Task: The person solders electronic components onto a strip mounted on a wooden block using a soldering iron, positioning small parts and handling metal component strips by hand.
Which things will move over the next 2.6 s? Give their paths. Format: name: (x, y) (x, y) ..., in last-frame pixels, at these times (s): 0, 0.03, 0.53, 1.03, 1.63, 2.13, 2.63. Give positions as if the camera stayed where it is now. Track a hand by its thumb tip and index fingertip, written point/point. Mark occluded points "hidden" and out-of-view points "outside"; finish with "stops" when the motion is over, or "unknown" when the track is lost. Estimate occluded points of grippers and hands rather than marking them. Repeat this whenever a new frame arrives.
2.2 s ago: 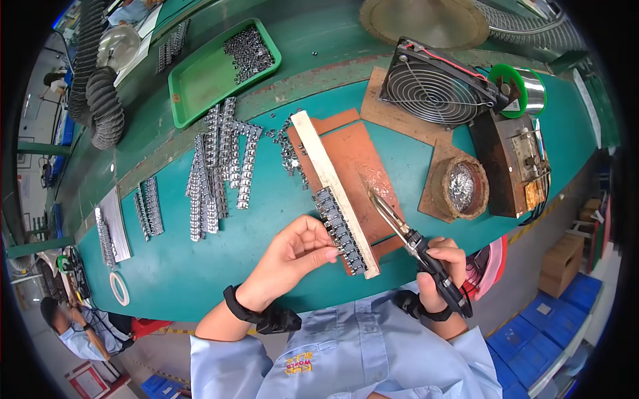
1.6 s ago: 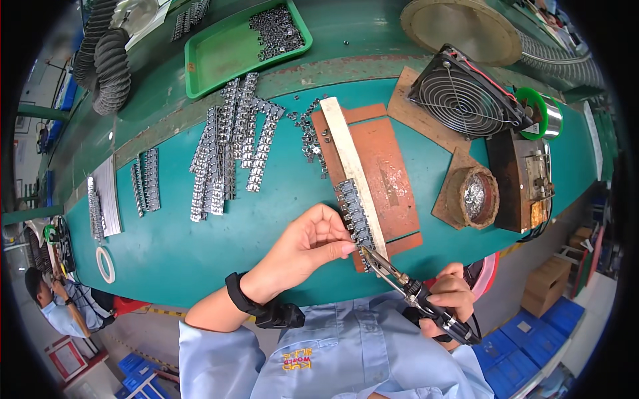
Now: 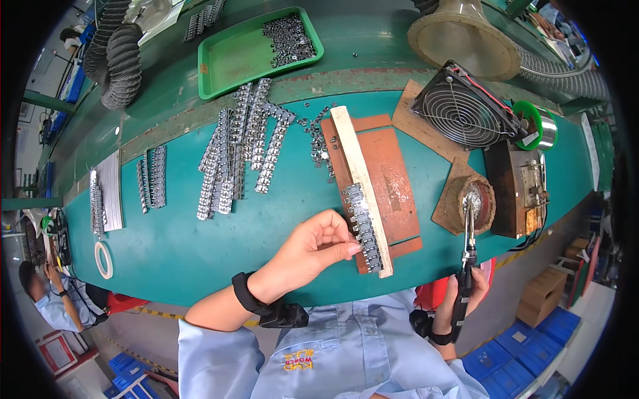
black-handled soldering iron: (467, 265) (468, 263) (438, 249) (430, 252) stops
small black component: hidden hidden hidden (326, 183) (348, 262) (354, 255) (359, 257)
left hand: (355, 249)/(347, 240) (355, 250)/(346, 240) (311, 197)/(307, 190) (319, 189)/(316, 182) (341, 265)/(347, 257) (350, 257)/(346, 235) (354, 257)/(349, 230)
right hand: (452, 283)/(473, 274) (453, 281)/(473, 273) (432, 272)/(456, 259) (415, 276)/(448, 264) (415, 272)/(448, 261) (417, 276)/(448, 262) (416, 278)/(447, 263)

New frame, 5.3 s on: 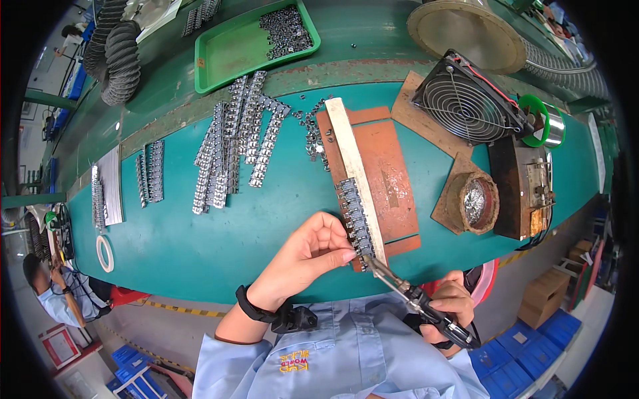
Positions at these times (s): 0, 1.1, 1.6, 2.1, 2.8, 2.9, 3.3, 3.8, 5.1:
black-handled soldering iron: (419, 300) (439, 255) (438, 255) (437, 254) (436, 254) (436, 254) (435, 253) (436, 254) (419, 302)
small black component: hidden hidden hidden (323, 254) (341, 263) (343, 264) (342, 260) (352, 261) (359, 260)
left hand: (353, 256)/(347, 235) (304, 192)/(300, 184) (302, 162)/(298, 158) (314, 257)/(319, 248) (333, 266)/(339, 257) (335, 267)/(341, 258) (336, 264)/(339, 256) (347, 260)/(341, 242) (352, 259)/(345, 243)
right hand: (415, 327)/(436, 303) (431, 275)/(448, 255) (429, 273)/(447, 254) unknown

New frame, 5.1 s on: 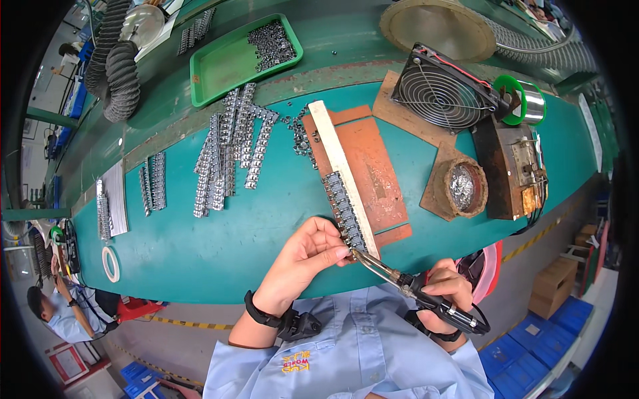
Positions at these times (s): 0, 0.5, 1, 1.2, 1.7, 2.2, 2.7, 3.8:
black-handled soldering iron: (414, 289) (418, 290) (418, 289) (418, 289) (433, 236) stops
left hand: (344, 250)/(337, 236) (345, 250)/(337, 237) (345, 249)/(337, 238) (345, 249)/(337, 238) (343, 249)/(338, 241) (316, 221)/(317, 217) (308, 175)/(306, 168) (287, 191)/(286, 184)

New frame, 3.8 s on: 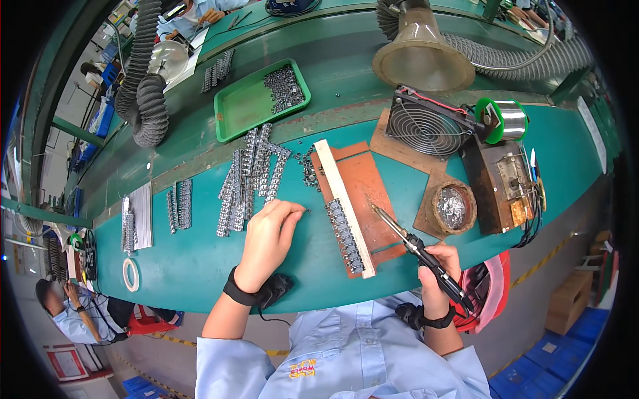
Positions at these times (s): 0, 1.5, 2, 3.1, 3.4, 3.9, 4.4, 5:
black-handled soldering iron: (420, 253) (403, 264) (399, 263) (394, 262) (394, 262) (393, 262) (423, 252) (425, 246)
small black component: (305, 210) (355, 294) (355, 294) (358, 295) (359, 295) (358, 295) (336, 274) (348, 277)
left hand: (297, 217)/(296, 210) (349, 295)/(343, 289) (351, 294)/(343, 293) (348, 293)/(353, 287) (350, 293)/(353, 287) (351, 292)/(352, 286) (330, 277)/(333, 270) (343, 275)/(339, 263)
right hand: (418, 268)/(430, 251) (375, 318)/(393, 291) (373, 314)/(392, 291) (371, 308)/(388, 287) (374, 307)/(390, 288) (372, 307)/(390, 287) (402, 279)/(415, 262) (409, 266)/(419, 253)

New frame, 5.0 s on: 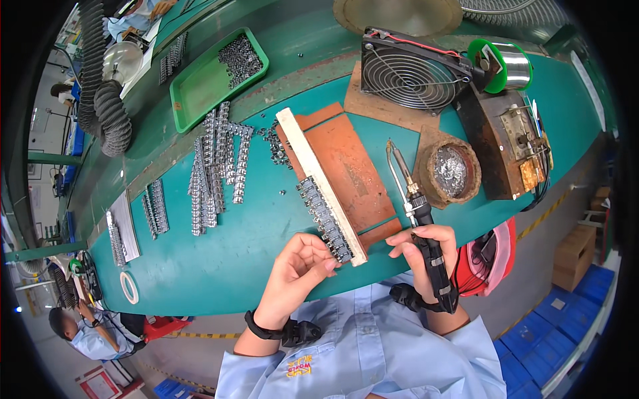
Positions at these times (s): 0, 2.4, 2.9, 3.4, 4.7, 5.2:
black-handled soldering iron: (423, 221) (412, 294) (410, 297) (480, 250) (391, 226) (390, 225)
metal component strip with black parts: (324, 219) (324, 220) (325, 220) (326, 220) (336, 213) (311, 210)
left hand: (332, 262)/(326, 249) (336, 262)/(343, 266) (337, 262)/(342, 268) (336, 262)/(343, 266) (355, 262)/(346, 248) (334, 244)/(298, 222)
right hand: (406, 246)/(417, 230) (414, 320)/(422, 291) (409, 322)/(418, 294) (458, 276)/(479, 251) (372, 250)/(382, 236) (375, 250)/(382, 235)

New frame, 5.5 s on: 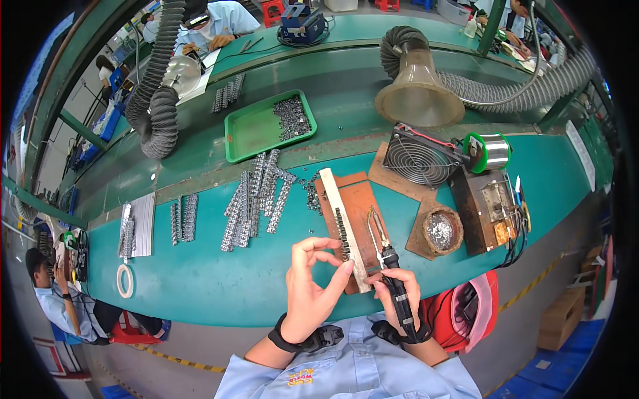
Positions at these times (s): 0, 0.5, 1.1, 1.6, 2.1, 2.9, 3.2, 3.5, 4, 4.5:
black-handled soldering iron: (391, 264) (398, 269) (392, 262) (392, 262) (388, 267) (406, 265) (411, 261) stops
metal component strip with black parts: (342, 235) (307, 247) (171, 219) (179, 212) (177, 221) stops
silver metal component strip: hidden hidden hidden hidden hidden (299, 235) (335, 255) (337, 255) stops
left hand: (351, 266)/(327, 241) (321, 275)/(314, 255) (194, 228)/(178, 218) (196, 222)/(173, 211) (250, 208)/(237, 208) (302, 245)/(296, 247) (339, 270)/(334, 270) (341, 270)/(336, 269) (344, 270)/(336, 272) (345, 267)/(337, 268)
right hand: (377, 284)/(384, 271) (382, 282)/(390, 269) (380, 279)/(389, 266) (379, 277)/(388, 264) (375, 278)/(384, 265) (392, 278)/(399, 264) (399, 281)/(408, 269) (398, 287)/(407, 275) stops

